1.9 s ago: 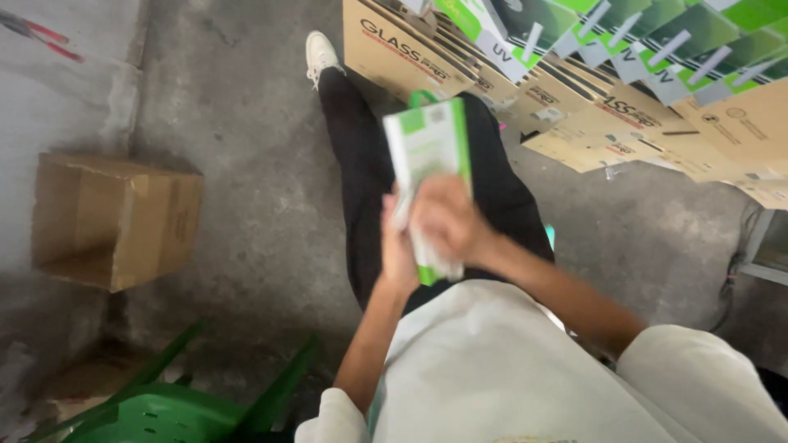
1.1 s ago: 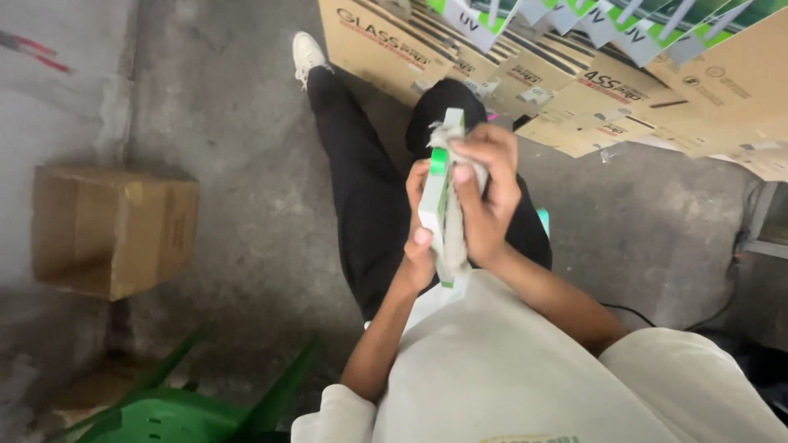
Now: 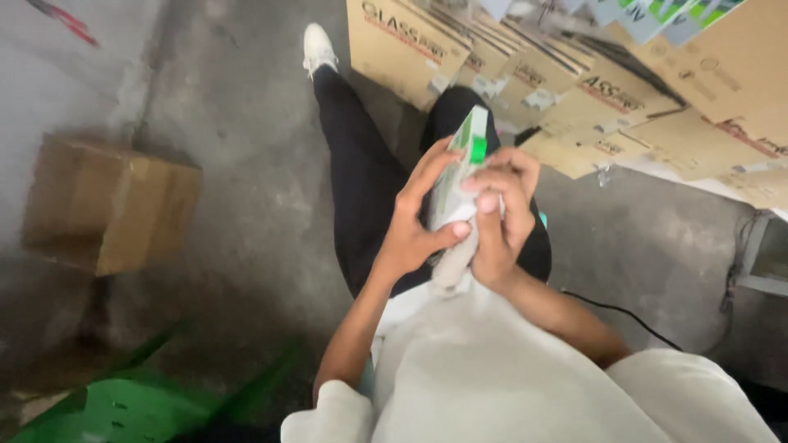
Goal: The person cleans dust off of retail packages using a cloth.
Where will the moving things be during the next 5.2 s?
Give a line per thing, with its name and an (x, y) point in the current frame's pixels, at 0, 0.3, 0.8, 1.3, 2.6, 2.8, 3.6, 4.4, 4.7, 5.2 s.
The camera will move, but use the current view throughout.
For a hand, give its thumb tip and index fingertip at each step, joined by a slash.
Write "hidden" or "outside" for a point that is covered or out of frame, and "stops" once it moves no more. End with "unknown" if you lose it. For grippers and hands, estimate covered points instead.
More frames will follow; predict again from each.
grey-white cleaning cloth: (462, 234) (484, 202) (465, 182) (483, 187) (533, 138) (509, 179) (514, 162) (570, 191) (600, 176) (538, 227)
green-white UV glass package: (456, 191) (469, 207) (462, 211) (465, 193) (489, 204) (473, 183) (469, 204) (512, 202) (529, 213) (526, 194)
left hand: (466, 222)/(457, 147) (468, 214)/(473, 147) (428, 179)/(461, 164) (432, 183)/(468, 164) (467, 188)/(503, 155) (482, 190)/(467, 147) (453, 179)/(419, 124) (488, 224)/(473, 186) (506, 244)/(490, 212) (501, 230)/(491, 198)
right hand: (483, 195)/(472, 183) (495, 168)/(491, 146) (474, 157)/(487, 143) (499, 159)/(508, 143) (518, 137)/(539, 119) (519, 150)/(533, 137) (531, 130)/(508, 122) (578, 170)/(595, 154) (597, 175)/(586, 149) (531, 219)/(537, 192)

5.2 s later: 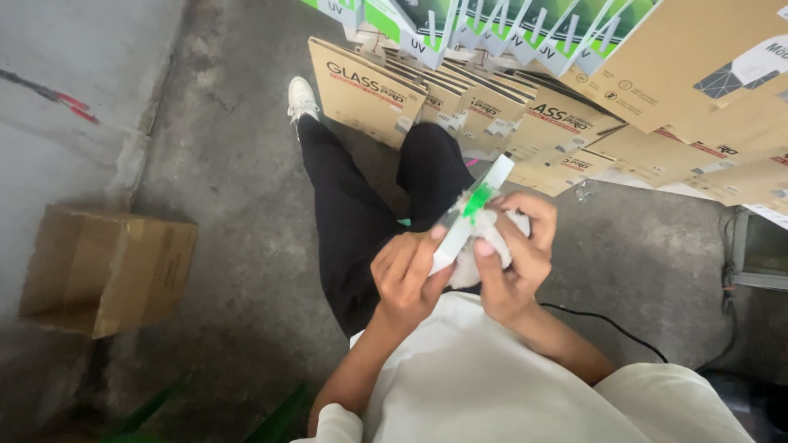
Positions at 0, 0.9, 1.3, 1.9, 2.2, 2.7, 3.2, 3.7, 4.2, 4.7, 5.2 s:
grey-white cleaning cloth: (486, 246) (462, 183) (422, 258) (398, 255) (462, 154) (438, 183) (440, 175) (433, 180) (428, 186) (400, 184) (432, 195)
green-white UV glass package: (470, 218) (439, 177) (392, 185) (426, 180) (408, 194) (415, 206) (406, 192) (412, 198) (440, 234) (429, 234) (406, 195)
left hand: (455, 253)/(438, 225) (411, 187)/(402, 168) (358, 158)/(344, 141) (374, 173)/(423, 146) (342, 181)/(394, 137) (352, 153)/(408, 132) (344, 140)/(403, 118) (352, 143)/(411, 128) (406, 159)/(439, 154) (396, 166)/(428, 164) (357, 133)/(401, 126)
right hand: (479, 240)/(482, 215) (451, 194)/(463, 150) (420, 239)/(434, 192) (397, 253)/(390, 232) (449, 167)/(473, 143) (439, 195)/(435, 162) (438, 182)/(439, 156) (437, 187)/(431, 153) (415, 170)/(413, 148) (399, 194)/(401, 180) (422, 171)/(428, 166)

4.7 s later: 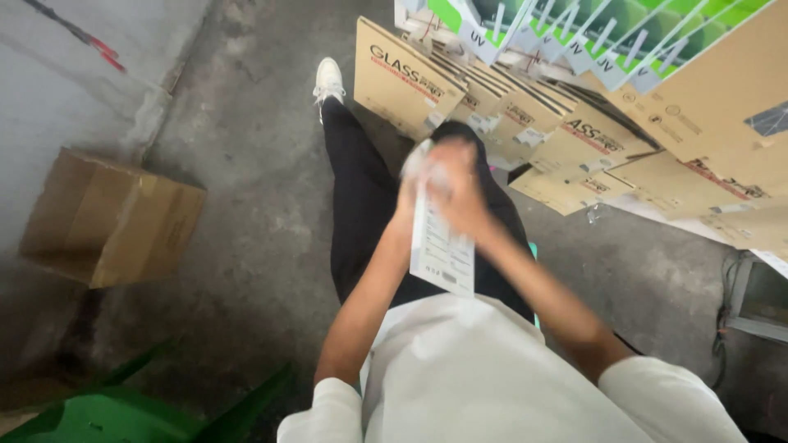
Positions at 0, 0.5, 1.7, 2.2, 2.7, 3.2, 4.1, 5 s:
grey-white cleaning cloth: (427, 172) (455, 189) (483, 156) (464, 158) (505, 158) (509, 173) (482, 227) (564, 9)
green-white UV glass package: (443, 228) (431, 185) (400, 132) (411, 137) (459, 166) (475, 223) (455, 191) outside
left hand: (422, 156)/(452, 159) (392, 115)/(437, 115) (342, 148)/(346, 118) (403, 138)/(403, 120) (453, 155)/(450, 140) (480, 180)/(486, 137) (445, 148)/(456, 89) outside
right hand: (426, 182)/(429, 169) (450, 164)/(456, 159) (511, 123)/(497, 115) (465, 154)/(484, 127) (517, 136)/(528, 112) (512, 165)/(525, 111) (504, 176)/(476, 168) outside

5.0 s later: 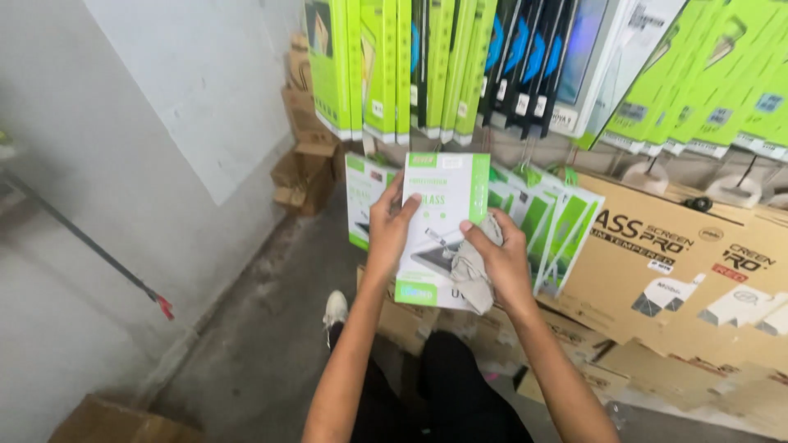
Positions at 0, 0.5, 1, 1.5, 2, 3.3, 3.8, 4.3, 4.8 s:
grey-white cleaning cloth: (474, 271) (461, 297) (452, 314) (442, 303) (441, 312) (527, 326) (484, 313) (477, 223) (454, 211)
green-white UV glass package: (443, 230) (431, 245) (426, 237) (430, 229) (429, 236) (488, 247) (460, 231) hidden hidden
left hand: (417, 197)/(407, 172) (412, 213)/(408, 189) (438, 157)/(441, 149) (442, 153)/(449, 153) (435, 149)/(442, 152) (443, 204)/(440, 190) (463, 209)/(447, 188) (448, 218)/(448, 183) (462, 221)/(441, 179)
right hand: (463, 225)/(466, 213) (451, 252)/(452, 243) (438, 277)/(444, 258) (432, 268)/(457, 253) (431, 274)/(450, 260) (504, 287)/(524, 266) (454, 277)/(479, 285) (461, 169)/(471, 160) (442, 157)/(448, 176)

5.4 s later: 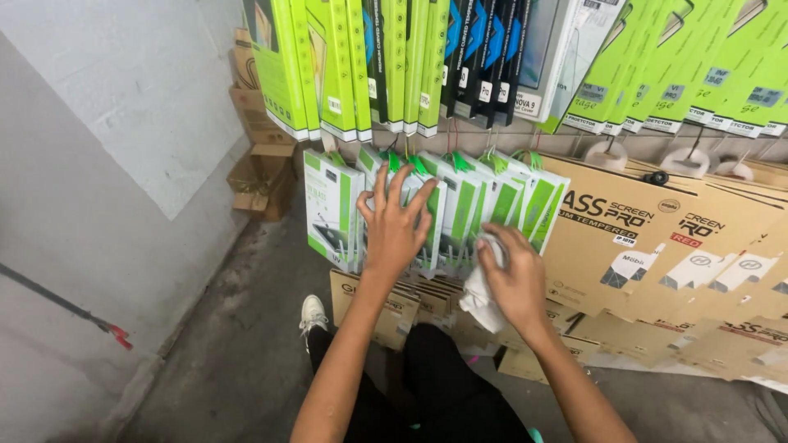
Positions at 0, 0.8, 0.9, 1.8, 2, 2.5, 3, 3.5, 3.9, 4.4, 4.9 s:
grey-white cleaning cloth: (483, 293) (451, 289) (443, 284) (585, 280) (553, 284) (521, 286) (522, 288) (523, 288) (529, 290) (568, 306) (485, 441)
green-white UV glass package: (448, 219) (444, 210) (443, 210) (501, 241) (477, 240) (460, 231) (465, 238) (460, 235) (461, 245) (485, 266) (424, 381)
green-white UV glass package: (465, 221) (457, 214) (458, 212) (513, 247) (485, 246) (471, 238) (475, 246) (470, 243) (469, 252) (492, 268) (425, 381)
left hand: (422, 209)/(433, 182) (432, 214)/(427, 189) (430, 214)/(427, 189) (452, 216)/(446, 175) (402, 181)/(410, 162) (462, 161)/(474, 137) (480, 215)/(489, 211) (555, 439)/(567, 401) (440, 137)/(466, 127) (436, 139)/(465, 140) (401, 392)/(393, 362)
right hand: (480, 244)/(482, 225) (438, 241)/(454, 221) (427, 241)/(442, 228) (538, 241)/(535, 223) (514, 246)/(516, 226) (483, 248)/(477, 235) (490, 252)/(482, 236) (490, 254)/(484, 242) (492, 256)/(483, 239) (533, 268)/(514, 245) (458, 400)/(451, 404)

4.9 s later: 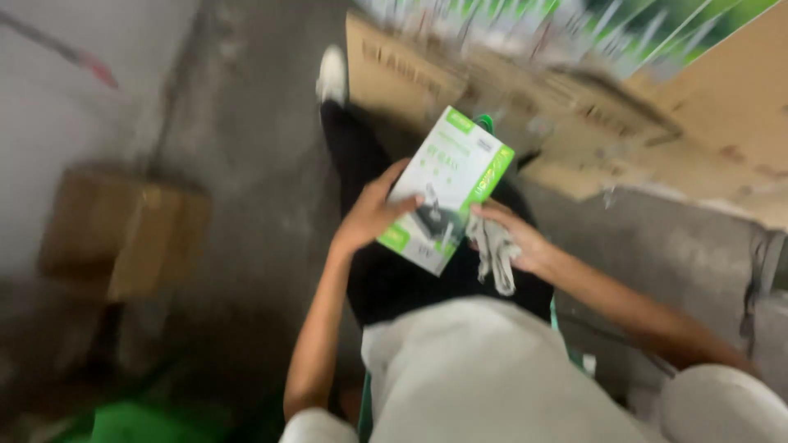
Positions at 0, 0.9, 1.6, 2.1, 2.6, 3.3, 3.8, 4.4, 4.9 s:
grey-white cleaning cloth: (494, 250) (469, 199) (453, 202) (500, 209) (465, 220) (473, 167) (536, 90) (467, 155) (463, 179)
green-white UV glass package: (446, 188) (430, 245) (411, 221) (454, 223) (461, 205) (471, 155) (469, 153) (465, 149) (470, 142)
green-white UV glass package: (451, 194) (441, 261) stops
left hand: (419, 198)/(413, 162) (394, 248)/(394, 224) (402, 234)/(389, 216) (422, 240)/(406, 224) (389, 249)/(388, 227) (364, 222)/(373, 212) (358, 191)/(374, 198) (347, 199)/(367, 210) (335, 201)/(362, 199)
right hand: (477, 210)/(466, 209) (480, 199)/(472, 162) (457, 201)/(456, 160) (479, 231)/(505, 179) (477, 185)/(489, 171) (465, 146)/(502, 114) (453, 143)/(485, 99) (431, 180)/(462, 142) (442, 199)/(460, 172)

